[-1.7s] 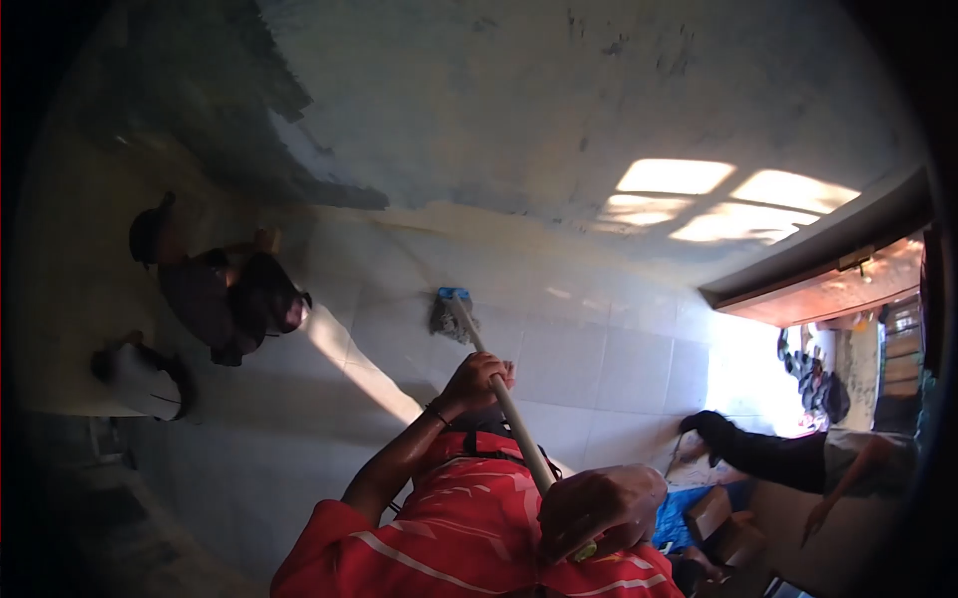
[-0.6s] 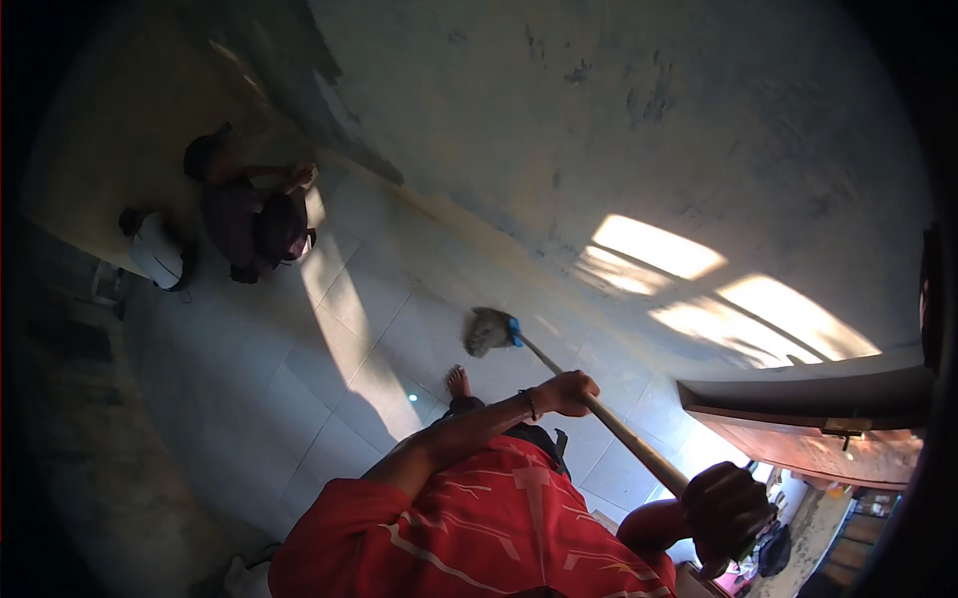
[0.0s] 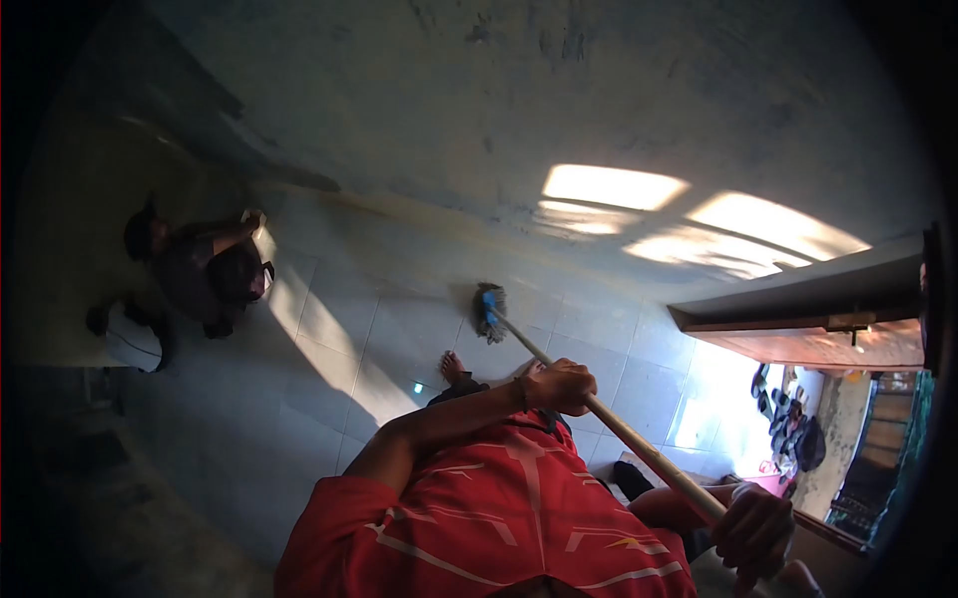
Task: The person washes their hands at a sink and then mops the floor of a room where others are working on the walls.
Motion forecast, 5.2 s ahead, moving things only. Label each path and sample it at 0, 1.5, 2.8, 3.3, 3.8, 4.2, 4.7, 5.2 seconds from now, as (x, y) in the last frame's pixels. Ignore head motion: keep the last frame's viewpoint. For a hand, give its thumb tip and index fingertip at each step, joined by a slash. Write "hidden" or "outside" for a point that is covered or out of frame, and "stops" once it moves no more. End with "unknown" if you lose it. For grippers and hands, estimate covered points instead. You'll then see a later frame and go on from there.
string mop with silver handle and green tip: (596, 407) (584, 368) (324, 424) (313, 483) (214, 513) (182, 529) (145, 503) (144, 524)
left hand: (582, 404)/(577, 401) (572, 354)/(567, 354) (354, 419)/(352, 412) (336, 447)/(339, 457) (295, 482)/(279, 474) (239, 516)/(237, 509) (206, 522)/(207, 516) (163, 532)/(160, 527)
right hand: (747, 588)/(741, 573) (697, 489)/(705, 488) (326, 423)/(334, 417) (330, 534)/(326, 519) (153, 471)/(164, 470) (111, 488)/(120, 487) (88, 455)/(93, 455) (129, 512)/(130, 506)

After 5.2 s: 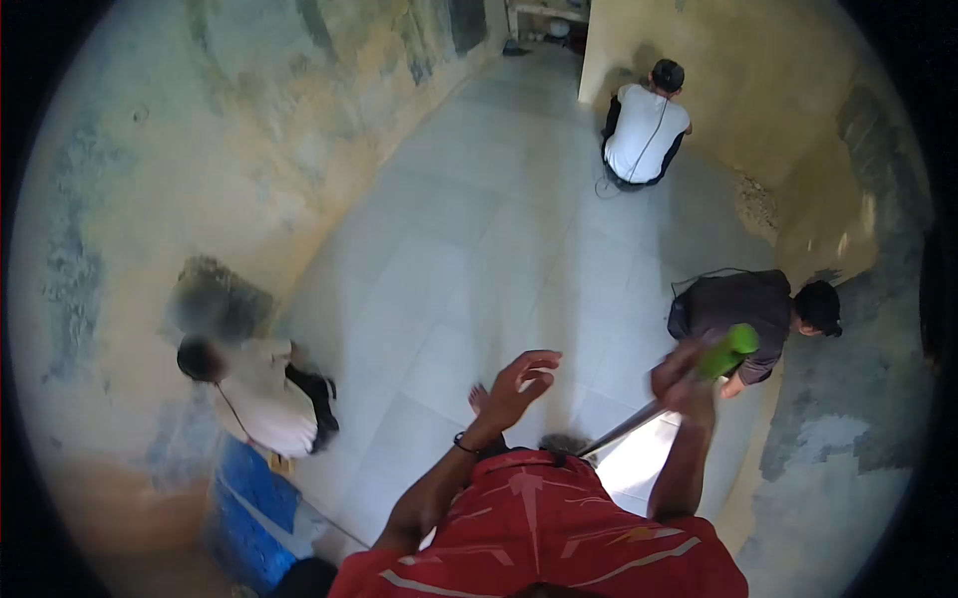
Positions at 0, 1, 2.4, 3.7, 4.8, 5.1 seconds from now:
string mop with silver handle and green tip: (636, 420) (471, 148) (402, 37) (401, 38) (441, 2) (425, 16)
left hand: (551, 379)/(555, 356) (462, 79)/(449, 87) (425, 16)/(419, 17) (414, 75)/(412, 79) (452, 23)/(451, 27) (434, 40)/(432, 44)
right hand: (680, 380)/(675, 366) (481, 216)/(493, 226) (430, 39)/(419, 38) outside outside outside

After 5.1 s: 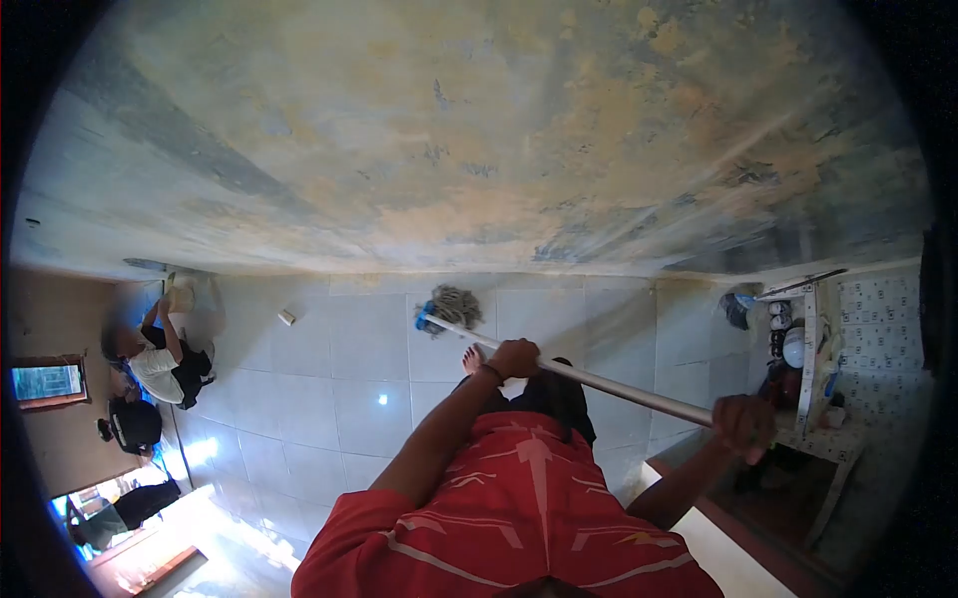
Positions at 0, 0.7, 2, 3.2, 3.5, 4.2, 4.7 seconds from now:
string mop with silver handle and green tip: (557, 368) (594, 348) (569, 344) (486, 409) (571, 376) (493, 385) (436, 433)
left hand: (536, 367)/(530, 361) (545, 348)/(547, 338) (540, 349)/(523, 339) (484, 392)/(476, 382) (561, 359)/(557, 347) (491, 381)/(483, 376) (433, 426)/(424, 420)
right hand: (759, 468)/(755, 459) (766, 388)/(761, 386) (773, 372)/(765, 369) (689, 469)/(678, 477) (788, 516)/(772, 536) (707, 359)/(704, 360) (507, 430)/(490, 429)

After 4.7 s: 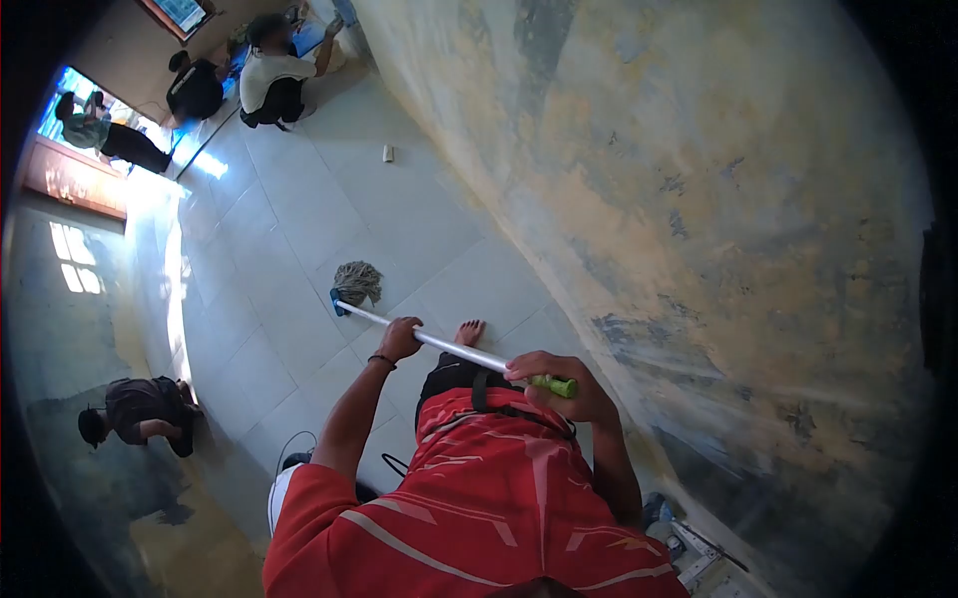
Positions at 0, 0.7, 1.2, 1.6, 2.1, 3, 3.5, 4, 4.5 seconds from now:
string mop with silver handle and green tip: (437, 342) (616, 442) (600, 455) (539, 347) (545, 343) (530, 368) (392, 297) (507, 293) (455, 381)
left hand: (421, 337)/(421, 325) (591, 438)/(594, 429) (573, 451)/(570, 438) (518, 339)/(522, 331) (533, 338)/(527, 329) (522, 363)/(518, 357) (423, 302)/(415, 306) (523, 277)/(509, 291) (472, 358)/(460, 368)
right hand: (527, 396)/(518, 381) outside outside (641, 481)/(637, 483) (619, 463)/(623, 456) (660, 509)/(655, 480) (415, 349)/(451, 338) (676, 398)/(661, 368) (621, 458)/(599, 433)

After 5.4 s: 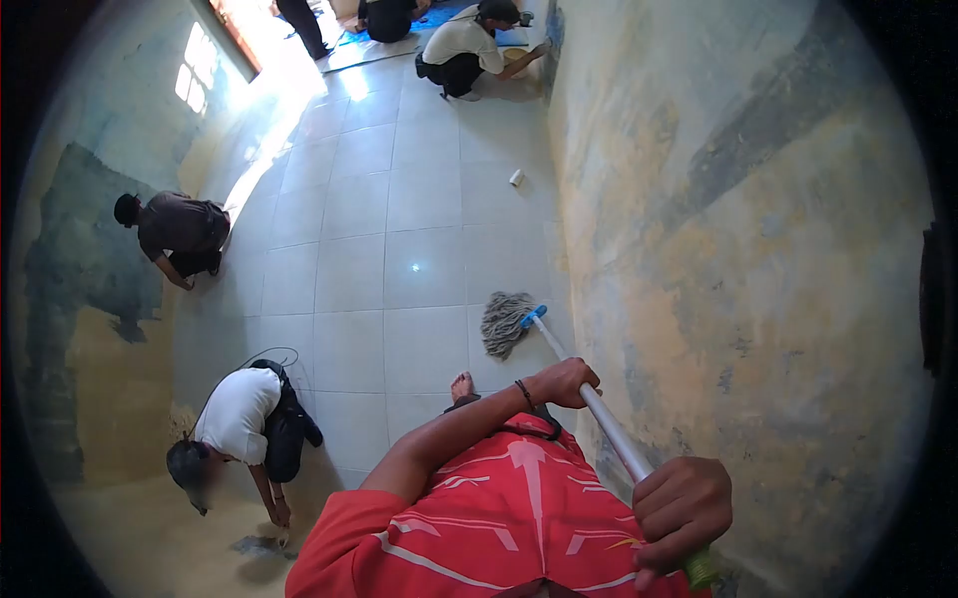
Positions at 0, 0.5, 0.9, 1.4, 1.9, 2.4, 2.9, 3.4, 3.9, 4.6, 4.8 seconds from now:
string mop with silver handle and green tip: (594, 402) (543, 391) (507, 387) (597, 420) (551, 390) (545, 390) (662, 436) (713, 307) (439, 132) (512, 184) (534, 188)
left hand: (598, 394)/(581, 393) (531, 390)/(522, 386) (500, 387)/(491, 386) (590, 416)/(582, 410) (539, 393)/(532, 389) (530, 386)/(515, 385) (638, 434)/(622, 428) (633, 366)/(645, 329) (389, 100)/(439, 104) (497, 86)/(480, 108) (518, 78)/(518, 92)
right hand: (639, 576)/(646, 555) (662, 508)/(655, 482) (614, 473)/(627, 461) (641, 591)/(659, 566) (671, 503)/(670, 475) (651, 481)/(664, 481) (716, 570)/(715, 554) (750, 380)/(747, 356) (396, 169)/(407, 148) (498, 235)/(516, 239) (517, 240)/(531, 244)

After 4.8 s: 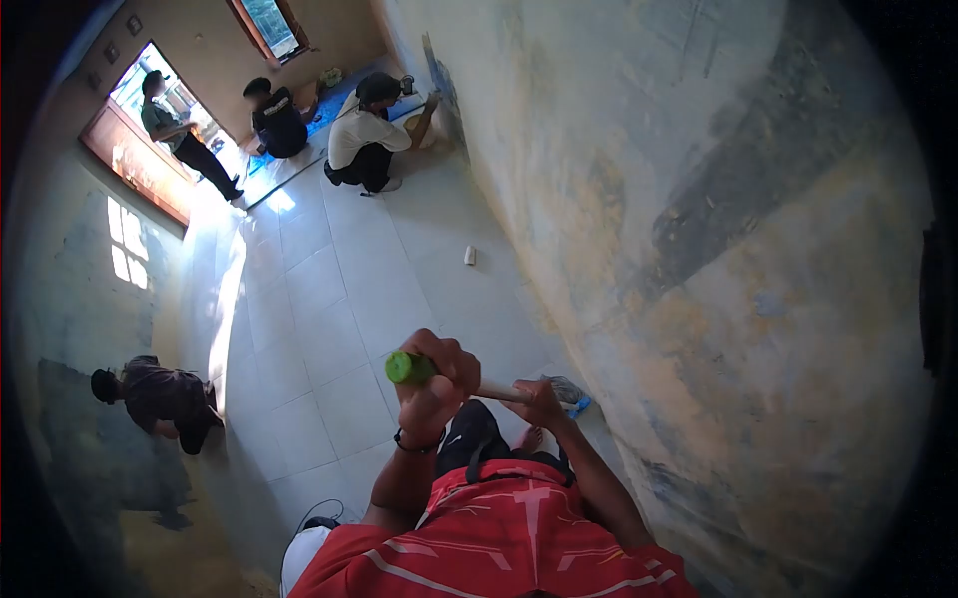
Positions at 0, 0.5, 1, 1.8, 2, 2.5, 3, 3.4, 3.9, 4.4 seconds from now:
string mop with silver handle and green tip: (503, 392) (502, 393) (436, 375) (556, 433) (548, 438) (463, 384) (470, 390) (575, 473) (583, 521) (520, 429)
left hand: (439, 384)/(445, 371) (449, 378)/(421, 384) (343, 422)/(317, 419) (537, 376)/(512, 389) (526, 396)/(502, 402) (380, 511)/(361, 477) (344, 410)/(347, 382) (576, 439)/(564, 438) (578, 539)/(584, 536) (466, 553)/(467, 533)
right hand: (504, 402)/(518, 399) (524, 397)/(533, 399) (462, 367)/(475, 369) (567, 462)/(576, 465) (562, 459)/(567, 462) (468, 377)/(477, 380) (489, 399)/(498, 402) (571, 496)/(576, 498) (576, 513)/(579, 522) (509, 424)/(512, 420)

